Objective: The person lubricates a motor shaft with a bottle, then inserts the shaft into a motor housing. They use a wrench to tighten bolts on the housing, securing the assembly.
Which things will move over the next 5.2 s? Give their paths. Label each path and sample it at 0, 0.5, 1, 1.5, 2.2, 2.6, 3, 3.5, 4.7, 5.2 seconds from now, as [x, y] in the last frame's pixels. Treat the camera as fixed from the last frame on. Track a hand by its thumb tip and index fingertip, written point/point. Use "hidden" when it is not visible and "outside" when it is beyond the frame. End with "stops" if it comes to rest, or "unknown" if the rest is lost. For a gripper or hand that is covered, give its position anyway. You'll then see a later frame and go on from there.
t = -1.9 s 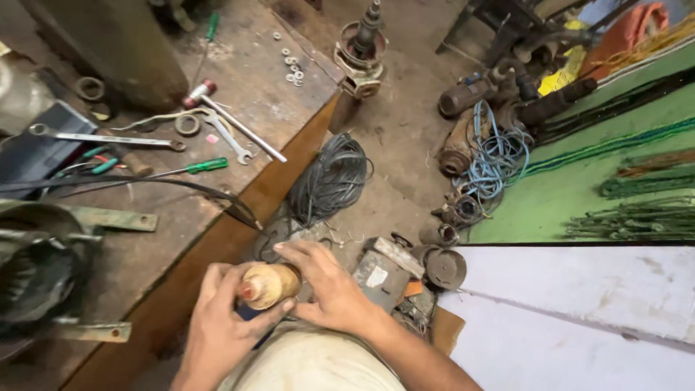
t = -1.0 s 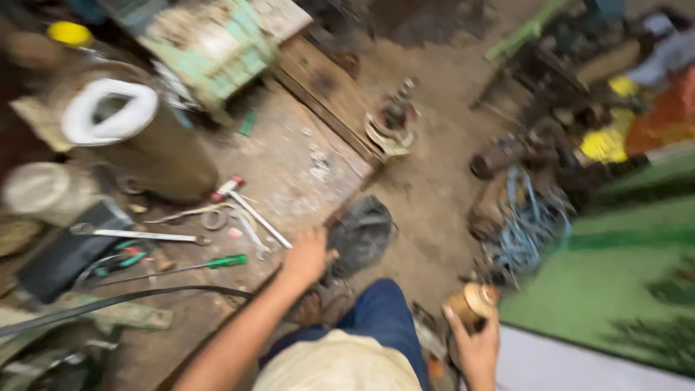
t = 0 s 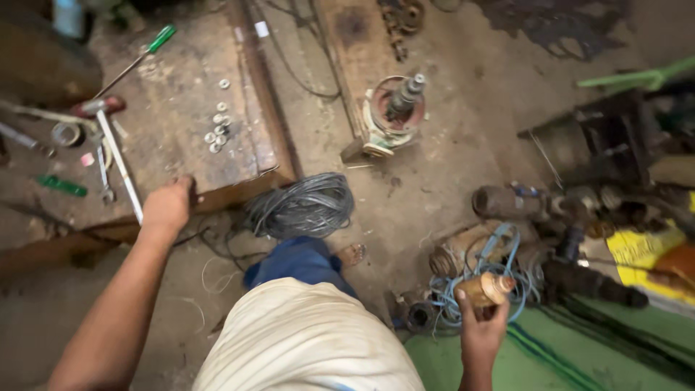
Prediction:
small brownish oil squeeze bottle: [483, 290] [488, 252] [470, 199] [465, 134] [457, 93] [436, 81] [426, 81] [429, 79] [395, 147] [388, 156]
left hand: [201, 193]/[189, 187] [201, 193]/[187, 185] [188, 196]/[184, 190] [193, 220]/[181, 212] [413, 99]/[403, 80] [412, 95]/[405, 80] [408, 93]/[404, 80] [403, 93]/[399, 85] [402, 143]/[382, 141] [394, 152]/[378, 154]
right hand: [461, 295]/[486, 284] [470, 262]/[490, 246] [449, 212]/[470, 193] [451, 147]/[473, 123] [456, 106]/[460, 79] [446, 92]/[439, 69] [438, 87]/[426, 68] [440, 86]/[429, 66] [417, 98]/[403, 78] [414, 89]/[401, 73]

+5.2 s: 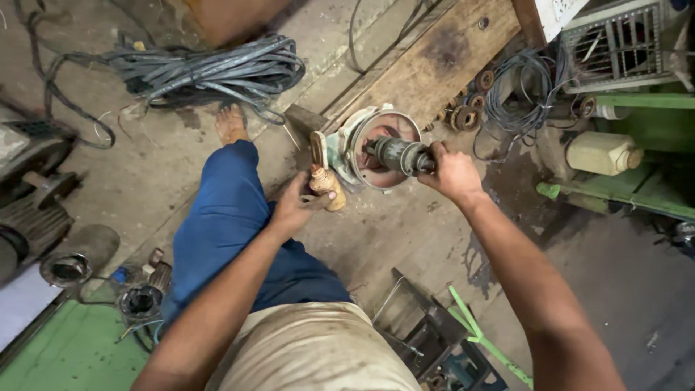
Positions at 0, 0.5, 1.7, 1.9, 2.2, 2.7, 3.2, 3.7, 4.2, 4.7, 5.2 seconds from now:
small dark metal shaft ring: [425, 162] [429, 163] [441, 171] [436, 167] [434, 165] [426, 162] [427, 162] [427, 162] [427, 161] [425, 161] hidden
right hand: [421, 176]/[433, 151] [424, 177]/[434, 155] [429, 184]/[446, 157] [425, 179]/[440, 153] [420, 178]/[441, 155] [425, 178]/[434, 154] [418, 180]/[444, 171] [424, 180]/[430, 149] [424, 179]/[429, 150] [424, 177]/[426, 152] [415, 164]/[401, 149]

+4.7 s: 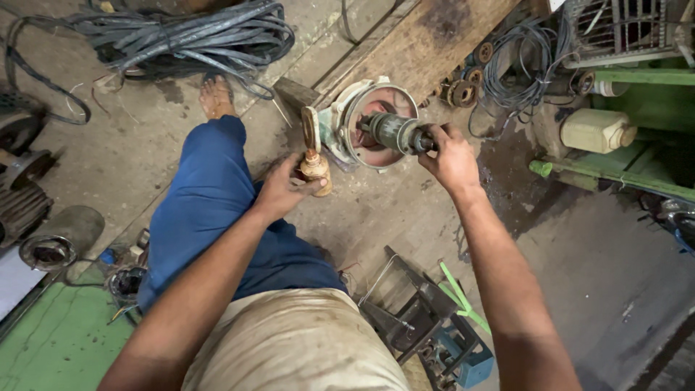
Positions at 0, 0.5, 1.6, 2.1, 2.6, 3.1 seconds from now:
small brownish oil squeeze bottle: [316, 173] [313, 173] [308, 175] [333, 180] [352, 172] [363, 203]
left hand: [330, 181]/[313, 153] [326, 179]/[312, 150] [325, 182]/[310, 154] [347, 195]/[327, 165] [328, 185]/[318, 164] [421, 170]/[426, 131]
right hand: [422, 156]/[424, 130] [412, 143]/[398, 127] [398, 113]/[400, 142] [339, 215]/[352, 187] [340, 180]/[350, 169] [347, 204]/[365, 191]

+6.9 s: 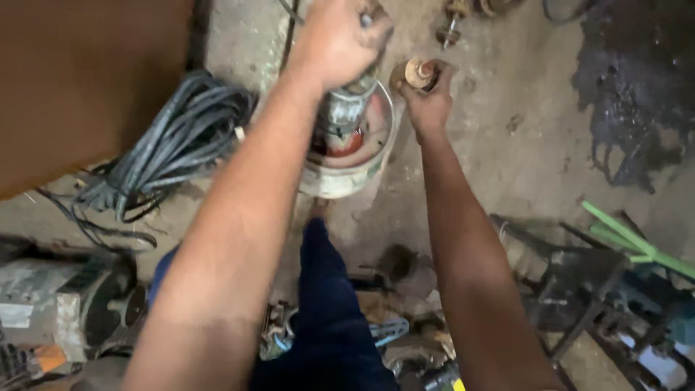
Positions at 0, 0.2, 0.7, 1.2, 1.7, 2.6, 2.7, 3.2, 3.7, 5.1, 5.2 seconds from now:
small brownish oil squeeze bottle: [417, 75] [405, 71] [399, 73] stops
rotor shaft with pump casing: hidden [339, 128] [336, 121] [332, 121] [343, 129] [353, 136] [356, 134] [354, 152] [350, 158] [340, 180] [328, 203]
right hand: [387, 57]/[435, 23] [367, 46]/[411, 11] [399, 148]/[406, 148] [358, 140]/[390, 120] [388, 111]/[390, 93] [432, 115]/[402, 114] [428, 123]/[405, 108] [414, 158]/[405, 142] [393, 192]/[399, 173] [357, 216]/[371, 206] [359, 241]/[376, 229]

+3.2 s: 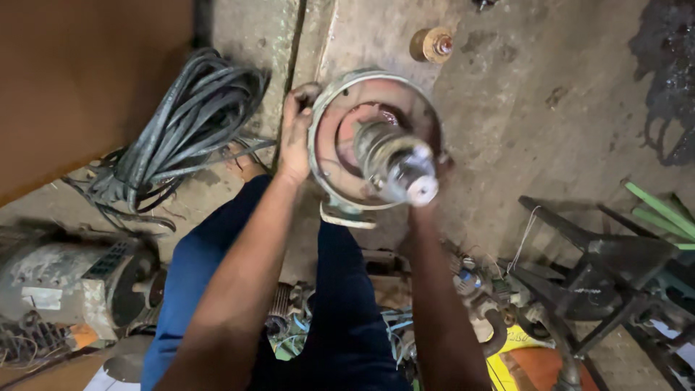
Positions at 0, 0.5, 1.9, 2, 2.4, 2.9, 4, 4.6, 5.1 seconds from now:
rotor shaft with pump casing: [376, 143] [371, 150] [359, 170] [346, 195] [310, 288] [246, 322] outside outside outside
left hand: [312, 97]/[320, 70] [318, 71]/[333, 56] [367, 116]/[362, 103] [353, 149]/[351, 137] [291, 226]/[297, 215] [151, 340]/[173, 303] outside outside outside
right hand: [445, 150]/[435, 130] [420, 188]/[427, 165] [377, 211]/[393, 200] [379, 238]/[399, 224] [415, 282]/[411, 282] [380, 294]/[364, 266] unknown

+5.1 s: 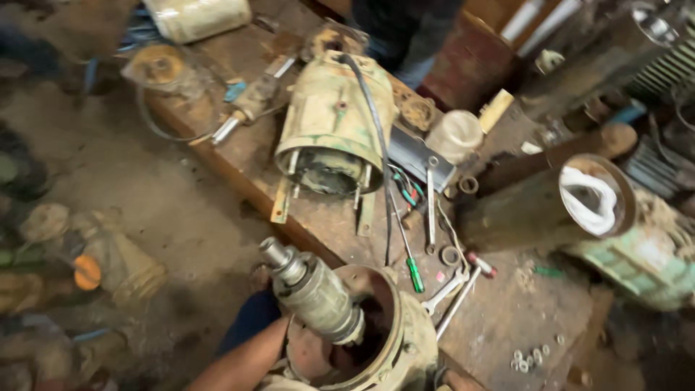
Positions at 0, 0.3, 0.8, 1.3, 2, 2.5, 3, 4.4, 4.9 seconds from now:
rotor shaft with pump casing: [353, 329] [367, 341] [344, 341] [334, 312] [328, 291] [329, 288] [331, 293] [326, 210] [336, 217]
left hand: [330, 281]/[341, 282] [363, 309]/[372, 318] [349, 315]/[355, 328] [347, 299]/[352, 313] [346, 292]/[347, 307] [344, 282]/[343, 298] [340, 286]/[337, 302] [298, 207]/[314, 131] [305, 201]/[312, 138]
right hand: [440, 365]/[435, 350] outside outside outside/[411, 381] [335, 338]/[393, 324] [335, 309]/[391, 295] [338, 305]/[386, 294] [408, 275]/[388, 261] [428, 280]/[389, 291]

